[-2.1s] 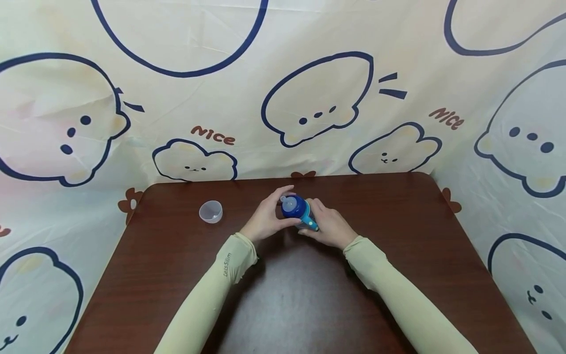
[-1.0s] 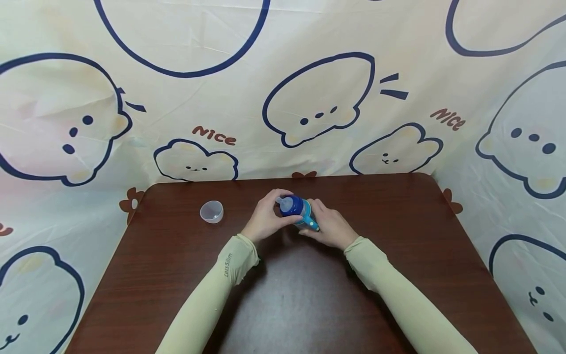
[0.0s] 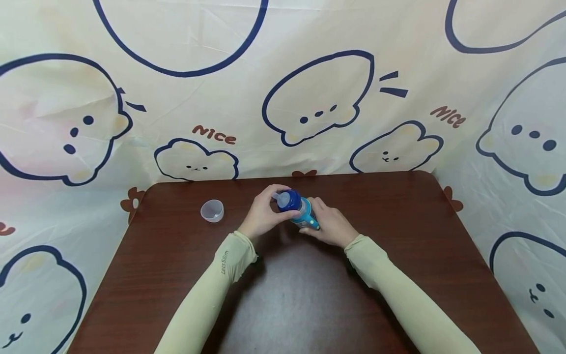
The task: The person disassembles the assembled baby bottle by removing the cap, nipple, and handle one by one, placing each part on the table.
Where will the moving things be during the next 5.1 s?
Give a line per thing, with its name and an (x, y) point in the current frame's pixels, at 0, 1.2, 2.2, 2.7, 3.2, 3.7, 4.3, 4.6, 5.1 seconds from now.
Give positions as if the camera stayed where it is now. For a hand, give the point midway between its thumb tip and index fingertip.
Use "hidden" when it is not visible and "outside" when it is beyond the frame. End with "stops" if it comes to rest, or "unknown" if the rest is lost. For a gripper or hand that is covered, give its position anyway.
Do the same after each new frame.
dark blue nipple collar with straw: (287, 201) (280, 194) (275, 187) (271, 184) (263, 181) (256, 181) (253, 184) (254, 187) (252, 190)
clear baby bottle body: (304, 222) (301, 213) stops
left hand: (289, 201) (282, 194) (277, 186) (273, 183) (264, 180) (257, 179) (254, 182) (255, 185) (254, 188)

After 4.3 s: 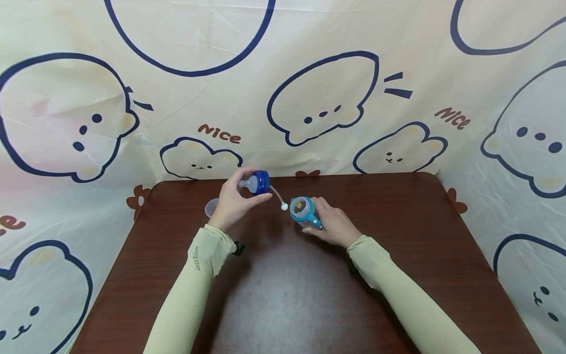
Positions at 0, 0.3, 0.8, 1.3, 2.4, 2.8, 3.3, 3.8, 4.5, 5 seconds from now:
dark blue nipple collar with straw: (257, 183) (258, 186) (256, 189) (256, 193) (253, 199) (252, 201) (252, 204) (253, 207) stops
left hand: (259, 181) (259, 184) (258, 187) (256, 191) (254, 198) (253, 201) (253, 203) (254, 206) stops

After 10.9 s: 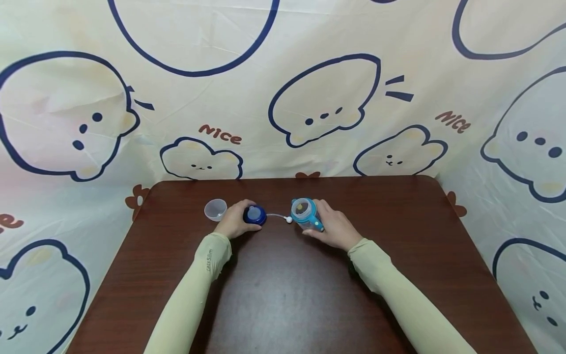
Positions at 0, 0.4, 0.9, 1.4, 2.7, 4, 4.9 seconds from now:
light blue handle ring: (306, 214) (306, 214) (307, 215) (306, 217) (303, 215) (291, 204) (275, 200)
left hand: (252, 215) (251, 213) (266, 208) (290, 212) (297, 214) (286, 204) (268, 199)

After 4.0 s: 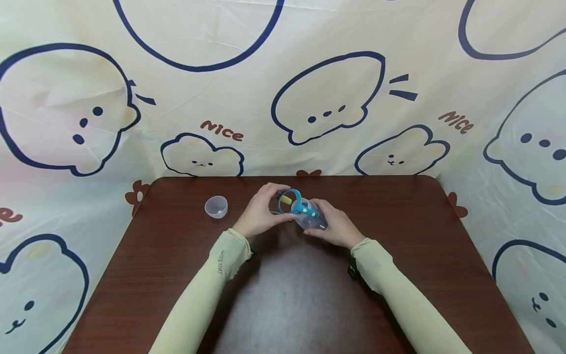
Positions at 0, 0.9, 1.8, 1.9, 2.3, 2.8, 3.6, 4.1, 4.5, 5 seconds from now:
light blue handle ring: (293, 203) (276, 198) (244, 192) (239, 191) (221, 189) (203, 188) (189, 192) (190, 195) (190, 197) (193, 199)
left hand: (287, 203) (270, 197) (237, 191) (232, 190) (213, 189) (195, 187) (183, 189) (185, 194) (186, 196) (189, 199)

